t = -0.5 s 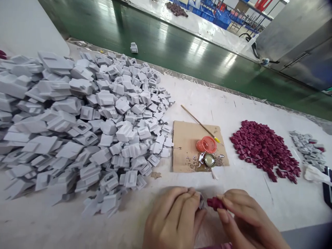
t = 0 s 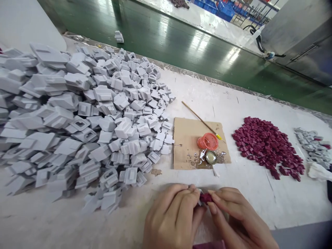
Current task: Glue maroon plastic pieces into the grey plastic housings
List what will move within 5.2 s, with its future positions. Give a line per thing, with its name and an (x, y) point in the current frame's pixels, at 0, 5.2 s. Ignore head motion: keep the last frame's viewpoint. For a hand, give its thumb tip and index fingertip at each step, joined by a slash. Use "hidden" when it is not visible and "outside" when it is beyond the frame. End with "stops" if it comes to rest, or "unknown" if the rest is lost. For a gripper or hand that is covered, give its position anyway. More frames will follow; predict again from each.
grey plastic housing: (198, 196) (104, 27)
maroon plastic piece: (206, 198) (112, 30)
left hand: (197, 202)/(200, 195) (196, 212)/(199, 196)
right hand: (213, 201)/(212, 202) (228, 172)/(228, 165)

